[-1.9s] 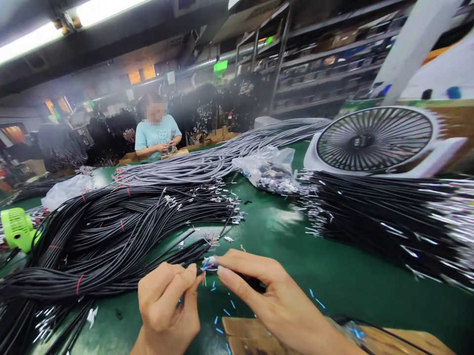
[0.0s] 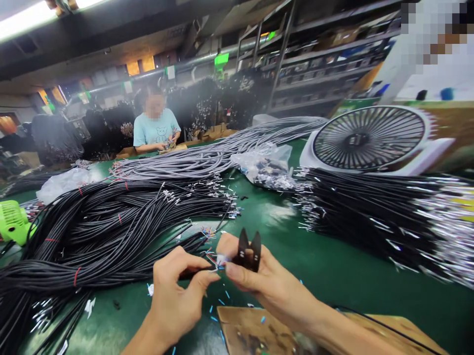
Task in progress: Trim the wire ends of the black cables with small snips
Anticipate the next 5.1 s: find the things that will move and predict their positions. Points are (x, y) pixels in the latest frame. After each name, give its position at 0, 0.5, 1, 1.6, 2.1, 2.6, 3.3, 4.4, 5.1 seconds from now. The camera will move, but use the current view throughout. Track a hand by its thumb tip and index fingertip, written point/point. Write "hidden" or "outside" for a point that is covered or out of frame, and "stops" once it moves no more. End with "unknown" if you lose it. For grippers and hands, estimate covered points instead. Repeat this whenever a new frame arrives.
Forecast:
small black snips: (248, 253) (242, 244) (242, 245) (252, 252) (256, 256) (237, 244) (261, 266) (261, 233) (232, 292)
black cable with exposed wires: (194, 271) (191, 267) (190, 267) (188, 266) (187, 270) (190, 272) (189, 272) (186, 264) (203, 289)
left hand: (207, 264)/(211, 276) (203, 259)/(208, 273) (208, 258)/(206, 273) (203, 259)/(202, 275) (208, 262)/(207, 278) (212, 265)/(214, 280) (209, 264)/(211, 279) (173, 239)/(176, 240) (181, 231)/(187, 230)
right hand: (218, 258)/(227, 268) (219, 255)/(225, 260) (215, 244)/(222, 254) (217, 250)/(219, 265) (221, 252)/(231, 269) (224, 267)/(228, 270) (218, 257)/(212, 254) (235, 223)/(218, 217) (239, 284)/(219, 287)

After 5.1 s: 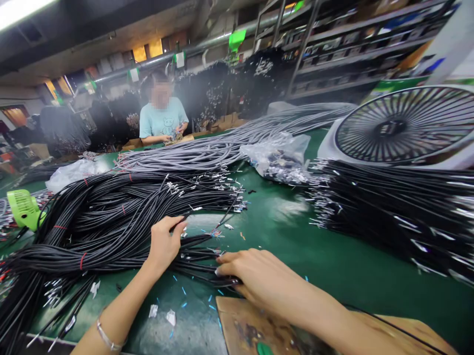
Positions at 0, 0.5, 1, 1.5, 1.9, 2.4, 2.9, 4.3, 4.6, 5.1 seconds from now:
small black snips: (231, 282) (254, 229) (227, 242) (232, 255) (235, 253) (239, 252) (237, 294) (223, 235) (223, 262) (232, 231)
black cable with exposed wires: (203, 278) (197, 269) stops
black cable with exposed wires: (179, 223) (183, 242) (181, 240) (181, 241) (181, 240) (191, 251) (192, 269) (178, 243) (189, 254) (189, 252)
left hand: (183, 223)/(189, 221) (193, 236)/(197, 221) (186, 235)/(190, 243) (188, 236)/(189, 244) (194, 240)/(198, 243) (198, 246)/(208, 250) (204, 274)/(205, 296) (186, 238)/(194, 245) (197, 248)/(205, 259) (189, 245)/(193, 265)
right hand: (239, 275)/(218, 277) (222, 220)/(230, 238) (209, 235)/(200, 233) (205, 242)/(189, 240) (207, 237)/(197, 240) (209, 238)/(221, 262) (224, 263)/(213, 284) (195, 230)/(204, 248) (215, 246)/(203, 252) (199, 237)/(217, 260)

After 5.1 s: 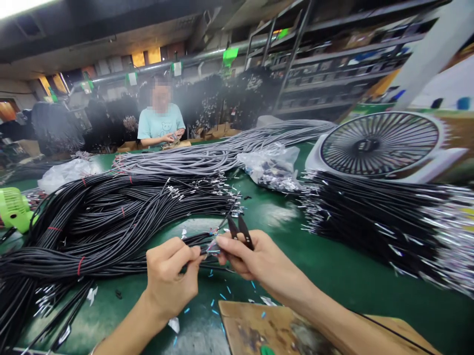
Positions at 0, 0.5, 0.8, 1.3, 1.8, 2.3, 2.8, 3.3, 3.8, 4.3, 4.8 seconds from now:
small black snips: (241, 235) (243, 249) (237, 245) (236, 275) (238, 264) (239, 243) (246, 257) (241, 260) (246, 260) (241, 257) (260, 265)
black cable with exposed wires: (196, 255) (204, 253) (205, 253) (199, 252) (201, 252) (189, 253) (188, 258) (194, 247) (187, 256) (193, 257) (195, 260)
left hand: (196, 249)/(198, 269) (197, 252)/(198, 272) (197, 251)/(198, 272) (194, 246)/(199, 260) (194, 250)/(200, 269) (201, 246)/(208, 261) (202, 253)/(206, 258) (210, 253)/(194, 260) (208, 258)/(203, 265) (195, 249)/(200, 257) (201, 253)/(210, 260)
right hand: (208, 239)/(225, 264) (216, 247)/(232, 267) (215, 251)/(226, 264) (226, 252)/(208, 260) (225, 248)/(210, 257) (218, 234)/(224, 253) (217, 244)/(212, 252) (219, 245)/(208, 254) (217, 249)/(218, 262) (217, 248)/(214, 256) (228, 250)/(215, 255)

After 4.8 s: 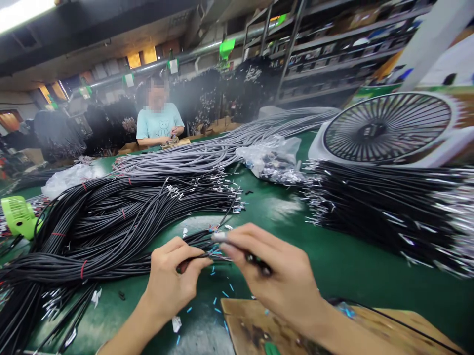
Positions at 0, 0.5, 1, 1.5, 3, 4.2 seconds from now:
small black snips: (256, 262) (235, 240) (242, 262) (242, 262) (243, 248) (244, 230)
black cable with exposed wires: (193, 259) (186, 262) (184, 258) (183, 259) (183, 256) (184, 255)
left hand: (199, 253)/(209, 259) (203, 257)/(206, 259) (189, 255)/(201, 256) (189, 256)/(202, 256) (194, 246)/(199, 256) (196, 245)/(202, 262)
right hand: (224, 248)/(212, 254) (205, 243)/(220, 264) (211, 247)/(193, 253) (211, 248)/(197, 262) (211, 244)/(215, 254) (223, 218)/(229, 233)

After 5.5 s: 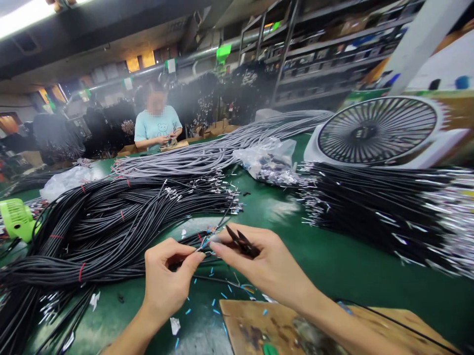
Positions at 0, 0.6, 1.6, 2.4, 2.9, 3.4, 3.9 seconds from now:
small black snips: (243, 244) (230, 280) (238, 253) (240, 257) (232, 241) (237, 260) (240, 259)
black cable with exposed wires: (185, 258) (186, 255) (184, 259) (183, 260) (175, 257) (178, 257) (180, 257)
left hand: (199, 251)/(203, 260) (200, 248)/(205, 262) (200, 251)/(198, 260) (201, 260)/(204, 263) (188, 252)/(192, 257) stops
right hand: (214, 239)/(226, 261) (224, 256)/(199, 257) (211, 249)/(217, 268) (217, 249)/(212, 259) (207, 238)/(206, 248) (209, 248)/(193, 252) (208, 246)/(195, 252)

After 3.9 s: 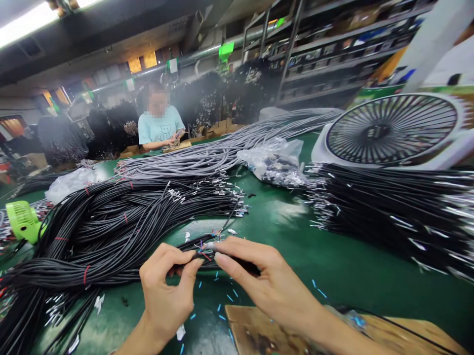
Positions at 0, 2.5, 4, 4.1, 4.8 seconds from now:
small black snips: (247, 265) hidden (241, 260) (241, 259) (240, 245)
black cable with exposed wires: (184, 262) (200, 268) stops
left hand: (194, 256)/(197, 265) (204, 261)/(210, 271) (206, 255)/(211, 266) (206, 256)/(212, 267) (209, 259)/(213, 270)

